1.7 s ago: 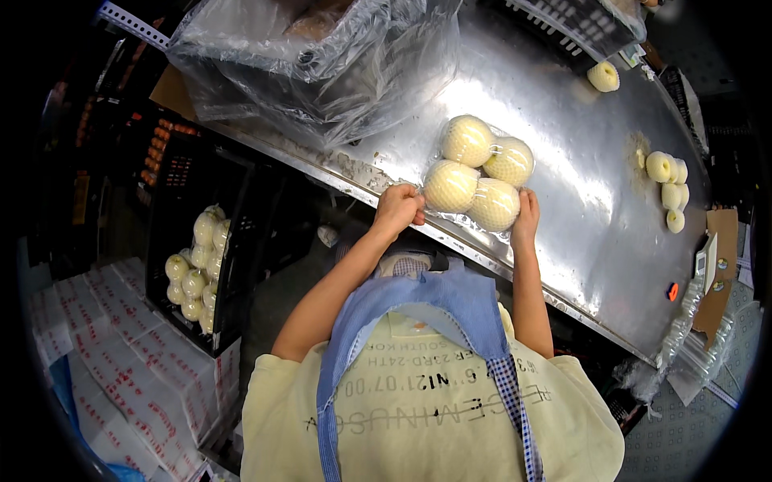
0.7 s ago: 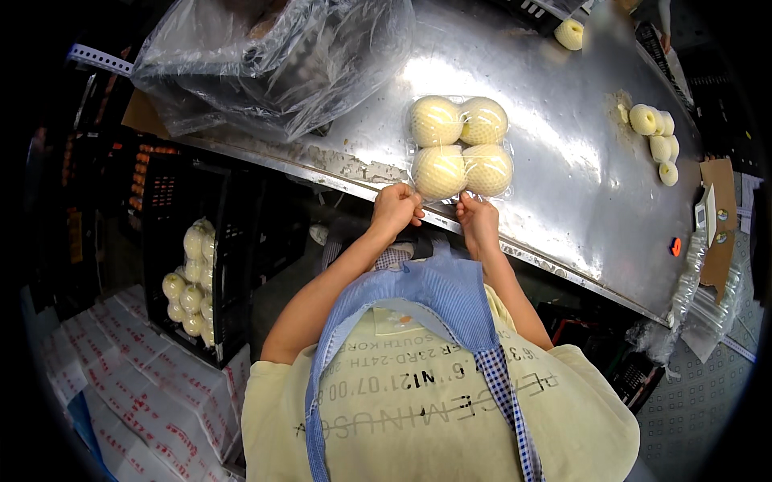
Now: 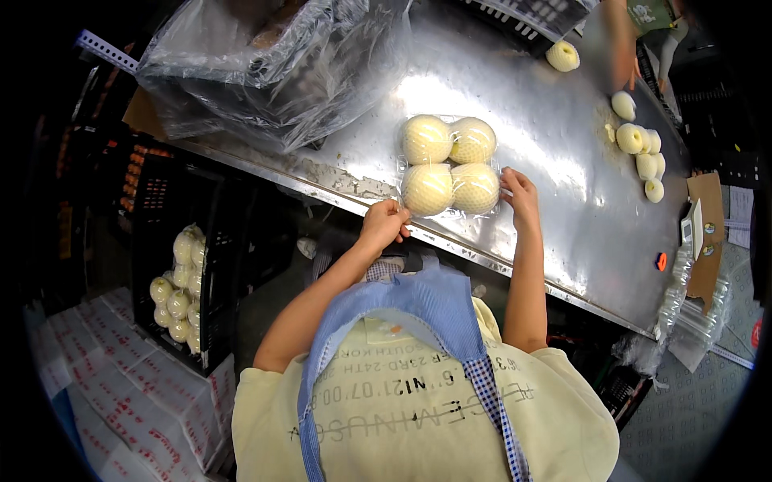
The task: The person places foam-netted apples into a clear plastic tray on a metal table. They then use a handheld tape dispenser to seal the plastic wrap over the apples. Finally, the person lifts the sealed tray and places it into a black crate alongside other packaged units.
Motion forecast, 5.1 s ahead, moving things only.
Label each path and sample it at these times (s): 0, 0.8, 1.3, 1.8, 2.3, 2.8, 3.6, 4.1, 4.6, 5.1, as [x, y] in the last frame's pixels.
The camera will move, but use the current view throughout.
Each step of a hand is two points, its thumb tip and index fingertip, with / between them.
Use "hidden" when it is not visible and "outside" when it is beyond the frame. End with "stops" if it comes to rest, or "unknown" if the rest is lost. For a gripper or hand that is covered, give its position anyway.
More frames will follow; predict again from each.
clear tray filled with four netted apples: [450, 165] [451, 166] [445, 169] [249, 235] [138, 258] [163, 251] [153, 246] hidden hidden hidden
left hand: [406, 212]/[406, 217] [405, 211]/[404, 216] [410, 194]/[409, 202] [248, 268]/[254, 281] [153, 290]/[155, 293] [170, 277]/[175, 276] [165, 269]/[168, 266] [223, 219]/[211, 232] [362, 179]/[355, 181] [351, 179]/[345, 184]
right hand: [506, 169]/[501, 173] [496, 209]/[490, 214] [507, 214]/[502, 212] [373, 229]/[373, 223] [161, 215]/[167, 219] [179, 219]/[183, 223] [175, 228]/[179, 229] [252, 225]/[256, 220] [448, 299]/[450, 296] [475, 286]/[476, 281]

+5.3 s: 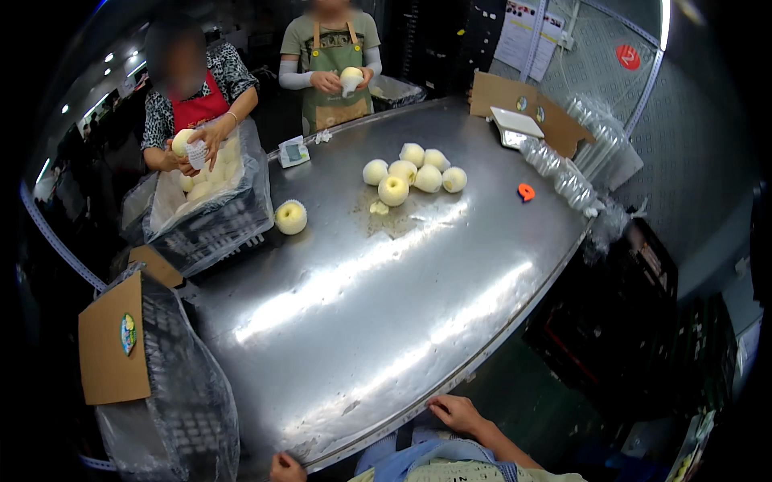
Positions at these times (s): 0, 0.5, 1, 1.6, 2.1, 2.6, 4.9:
stack of empty clear clamshell trays: hidden hidden hidden [556, 175] [560, 174] [578, 144] [278, 382]
left hand: [284, 452]/[280, 454] [272, 454]/[276, 459] [422, 376]/[431, 390] [424, 372]/[427, 385] [421, 373]/[424, 385] [427, 368]/[432, 378] [270, 407]/[266, 400]
right hand: [433, 409]/[430, 404] [451, 330]/[447, 327] [538, 249]/[534, 247] [570, 203]/[573, 203] [584, 184]/[588, 187] [604, 155]/[611, 159] unknown

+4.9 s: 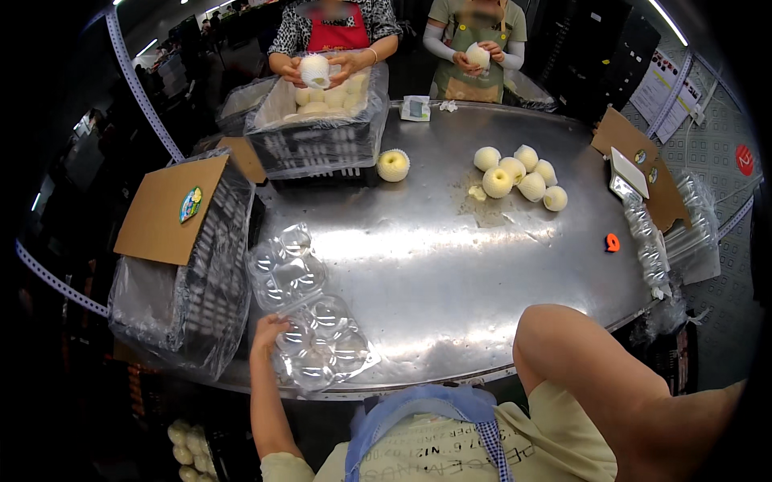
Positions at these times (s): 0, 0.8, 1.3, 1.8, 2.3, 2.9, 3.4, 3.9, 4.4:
stack of empty clear clamshell trays: [308, 307] [290, 306] stops
single empty clear clamshell tray: hidden hidden hidden [320, 298] [448, 286] [462, 274] stops
yellow apple in foam net: [497, 182] [497, 182] [497, 182] [497, 182] [497, 182] [491, 180] [496, 227] [489, 312] [478, 318]
left hand: [288, 326]/[288, 317] [257, 336]/[251, 335] [248, 326]/[241, 327] [264, 309]/[261, 302] [421, 320]/[407, 311] [414, 340]/[393, 332] [468, 306]/[435, 284] [488, 310]/[475, 286] [487, 316]/[465, 291]

